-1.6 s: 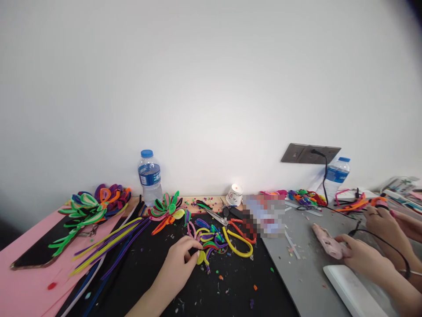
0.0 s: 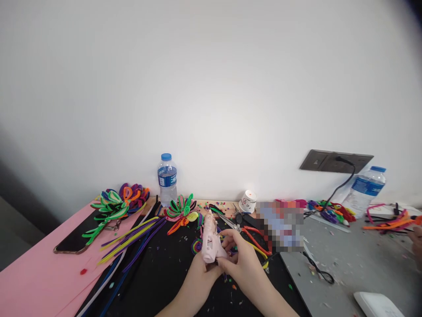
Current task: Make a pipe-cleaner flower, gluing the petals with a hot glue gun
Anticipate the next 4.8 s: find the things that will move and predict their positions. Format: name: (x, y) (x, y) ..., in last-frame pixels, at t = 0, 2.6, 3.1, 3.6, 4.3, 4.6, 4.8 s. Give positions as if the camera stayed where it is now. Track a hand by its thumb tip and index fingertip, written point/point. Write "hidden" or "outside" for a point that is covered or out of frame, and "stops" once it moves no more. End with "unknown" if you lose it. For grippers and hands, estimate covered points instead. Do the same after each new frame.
pink hot glue gun: (210, 240) (221, 249) (220, 248) (222, 247) (223, 243) (242, 231) (263, 217)
long translucent glue stick: hidden hidden hidden (250, 293) (248, 293) (310, 273) (334, 264)
left hand: (230, 263)/(231, 249) (235, 266)/(229, 256) (234, 265)/(229, 253) (232, 273)/(234, 256) (230, 274)/(234, 253) (233, 279)/(235, 248) (211, 249)/(217, 241)

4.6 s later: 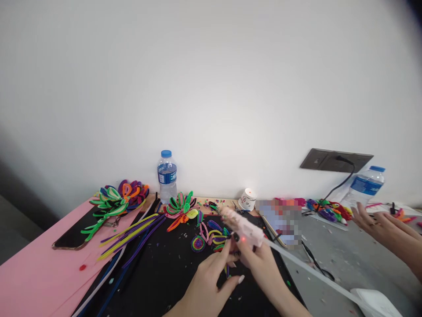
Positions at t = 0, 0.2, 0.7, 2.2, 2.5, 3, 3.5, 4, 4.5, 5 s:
pink hot glue gun: (243, 229) (263, 215) (261, 226) (251, 244) stops
long translucent glue stick: (310, 270) (334, 262) (328, 251) (296, 234) (296, 234) (295, 232) (296, 232) (295, 232) (296, 233) (291, 230)
pipe-cleaner petal with yellow spiral: (219, 265) (219, 265) (221, 263) (218, 243) (218, 243) (216, 239) (216, 240) (219, 245) (218, 244) (215, 239)
left hand: (233, 275)/(235, 245) (212, 246)/(217, 238) (218, 269)/(223, 263) (214, 242)/(212, 241) (213, 241)/(212, 240) (211, 238)/(209, 236) (211, 239)/(210, 237) (214, 242)/(214, 241) (214, 242)/(214, 241) (210, 239)/(209, 236)
right hand: (238, 236)/(232, 238) (254, 218)/(249, 219) (253, 227)/(250, 224) (245, 250)/(239, 248) (245, 250)/(240, 249) (246, 253)/(241, 255) (246, 252)/(241, 253) (246, 251)/(242, 254) (245, 250)/(241, 252) (245, 255)/(241, 254)

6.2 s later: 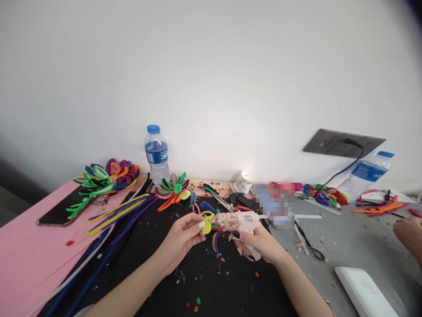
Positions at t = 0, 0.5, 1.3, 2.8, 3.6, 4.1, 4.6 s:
pink hot glue gun: (243, 225) (243, 227) (243, 227) (243, 225) (256, 217) (297, 213) hidden
long translucent glue stick: (290, 217) (288, 214) (289, 215) (294, 219) (331, 244) (280, 250) hidden
right hand: (235, 233)/(232, 228) (236, 235)/(233, 237) (236, 234)/(235, 236) (234, 232)/(235, 231) (246, 222)/(247, 230) (295, 219)/(299, 220) unknown

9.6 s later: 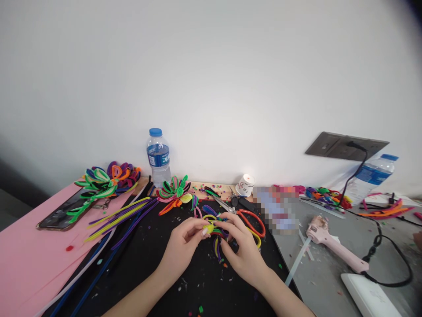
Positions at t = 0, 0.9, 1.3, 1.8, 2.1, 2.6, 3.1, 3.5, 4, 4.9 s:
pipe-cleaner petal with yellow spiral: (209, 229) (209, 229) (210, 230) (214, 235) (213, 236) (214, 240) (214, 240) (215, 240) (217, 245) (216, 245)
left hand: (207, 230)/(210, 227) (205, 231)/(209, 224) (206, 231)/(210, 225) (211, 236)/(213, 228) (210, 237)/(214, 229) (210, 239)/(216, 234) (210, 240)/(217, 235) (211, 241)/(217, 233) (217, 244)/(217, 232) (216, 245)/(217, 234)
right hand: (227, 241)/(214, 225) (226, 241)/(215, 229) (225, 240)/(215, 232) (230, 230)/(221, 229) (226, 234)/(219, 236) (225, 237)/(220, 244) (225, 237)/(223, 246) (226, 237)/(222, 241) (229, 241)/(227, 250) (227, 241)/(230, 254)

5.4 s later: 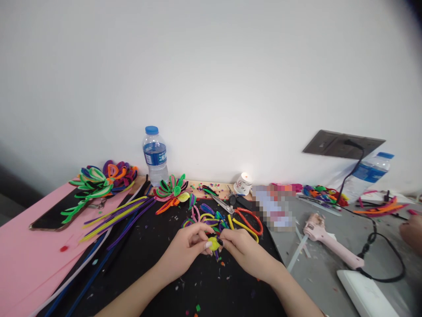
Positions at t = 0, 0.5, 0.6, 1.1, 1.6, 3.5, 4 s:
pipe-cleaner petal with yellow spiral: (214, 243) (214, 243) (213, 242) (213, 243) (213, 243) hidden (204, 229)
left hand: (213, 243)/(214, 234) (211, 244)/(216, 242) (210, 243)/(216, 240) (211, 243)/(214, 242) (210, 243)/(215, 245) unknown

